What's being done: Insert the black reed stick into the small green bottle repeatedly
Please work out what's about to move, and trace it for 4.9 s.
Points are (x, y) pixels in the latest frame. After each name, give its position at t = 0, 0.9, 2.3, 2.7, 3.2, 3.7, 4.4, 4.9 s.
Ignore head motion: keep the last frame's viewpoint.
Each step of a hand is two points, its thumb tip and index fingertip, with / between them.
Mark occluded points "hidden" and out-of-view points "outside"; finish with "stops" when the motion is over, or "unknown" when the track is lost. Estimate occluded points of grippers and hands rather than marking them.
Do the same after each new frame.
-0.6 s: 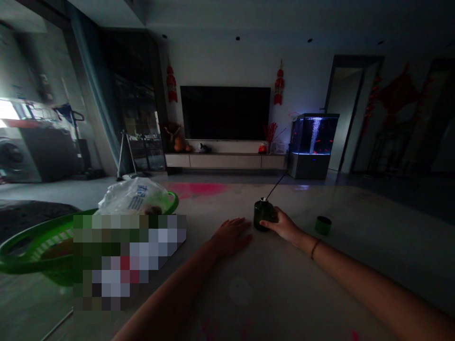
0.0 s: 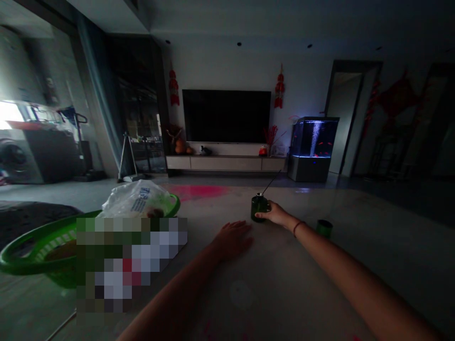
black reed stick: (268, 187) (269, 182) (271, 185) (270, 186) (268, 186) (266, 185) (260, 182) (260, 182)
right hand: (255, 216)/(259, 205) (261, 218)/(258, 207) (258, 221)/(259, 209) (262, 222)/(260, 213) (263, 222)/(261, 214) (263, 223)/(259, 215) (258, 219)/(259, 209) (255, 201)/(261, 191)

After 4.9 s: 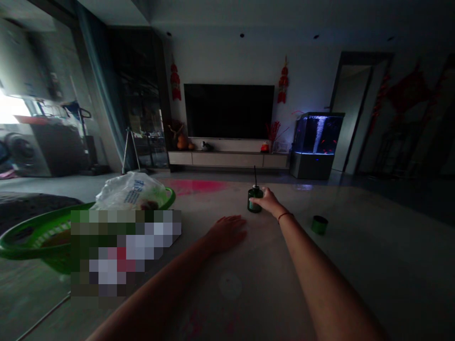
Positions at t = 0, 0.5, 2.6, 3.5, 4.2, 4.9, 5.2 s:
black reed stick: (256, 177) (263, 177) (264, 175) (264, 175) (261, 174) (259, 170) (260, 168)
left hand: (247, 233)/(247, 222) (247, 233)/(247, 222) (241, 225)/(242, 215) unknown
right hand: (250, 196)/(257, 186) (259, 182)/(258, 182) (266, 211)/(266, 191) (269, 198)/(264, 195) (253, 183)/(255, 185) stops

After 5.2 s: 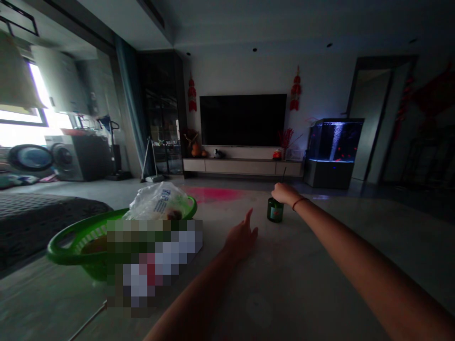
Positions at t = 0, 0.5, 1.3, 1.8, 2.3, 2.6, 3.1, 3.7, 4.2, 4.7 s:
black reed stick: (284, 177) (290, 177) (280, 174) (279, 178) (277, 184) (277, 184) (276, 177) (297, 243) stops
short white wick stick: hidden hidden hidden (282, 183) (327, 270) stops
green bottle cap: (354, 242) (354, 242) (354, 242) (354, 242) (354, 242) (354, 242) (354, 242) (354, 242) (353, 245) (290, 187)
left hand: (257, 229)/(251, 209) (256, 230)/(251, 211) (256, 230)/(252, 213) (256, 230)/(252, 214) (256, 229)/(253, 216) (256, 230)/(253, 216) (255, 230)/(254, 217) (253, 230)/(255, 221) (254, 232)/(253, 216) (254, 232)/(251, 215)
right hand: (273, 194)/(275, 194) (277, 197)/(279, 199) (273, 200)/(274, 198) (287, 171)/(288, 173) (284, 185)/(284, 187) (277, 187)/(274, 189) (273, 177)/(272, 182) (311, 181)/(317, 182) (351, 250)/(349, 244) (286, 191)/(291, 184)

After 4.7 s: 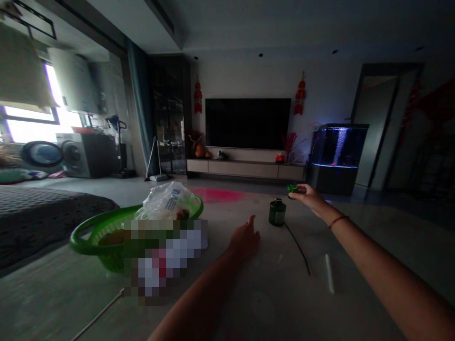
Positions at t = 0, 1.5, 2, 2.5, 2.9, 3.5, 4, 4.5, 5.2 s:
small green glass bottle: (277, 213) (277, 213) (277, 213) (277, 213) (277, 213) (277, 213) (278, 214) (279, 215) (282, 227)
green bottle cap: (294, 190) (279, 196) (279, 196) (279, 197) (279, 197) (279, 197) (279, 197) (280, 198) (283, 206)

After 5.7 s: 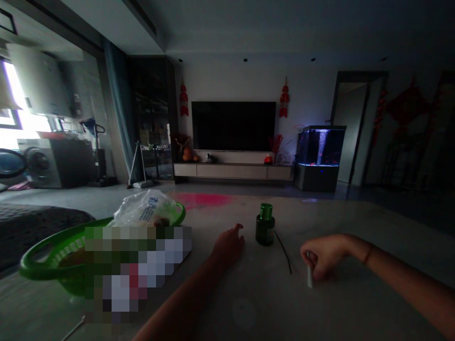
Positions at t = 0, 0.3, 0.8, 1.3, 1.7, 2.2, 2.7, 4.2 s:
black reed stick: (284, 249) (284, 251) (285, 232) stops
short white wick stick: (309, 271) (297, 267) (290, 242) (291, 237) stops
left hand: (242, 238)/(243, 229) (242, 238)/(243, 230) (240, 238)/(243, 233) (241, 237)/(239, 235) (250, 240)/(245, 244) (256, 246)/(251, 249) (263, 249)/(251, 251) (223, 215)/(234, 230)
right hand: (321, 283)/(312, 273) (288, 250)/(285, 244) (288, 234)/(286, 232) (288, 226)/(289, 228) (294, 242)/(292, 244) (289, 252)/(288, 257) (283, 254)/(296, 270) (268, 199)/(270, 198)

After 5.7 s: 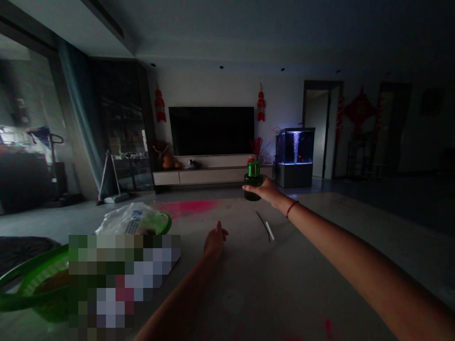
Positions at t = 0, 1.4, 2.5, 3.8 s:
small green glass bottle: (253, 187) (228, 237) (245, 249) (249, 249)
green bottle cap: (254, 169) (228, 212) (246, 218) (250, 221)
left hand: (220, 223)/(226, 234) (224, 236)/(230, 225) (237, 240)/(252, 241) (239, 243)/(253, 244)
right hand: (245, 188)/(247, 181) (216, 205)/(237, 213) (240, 217)/(241, 213) (244, 222)/(248, 214)

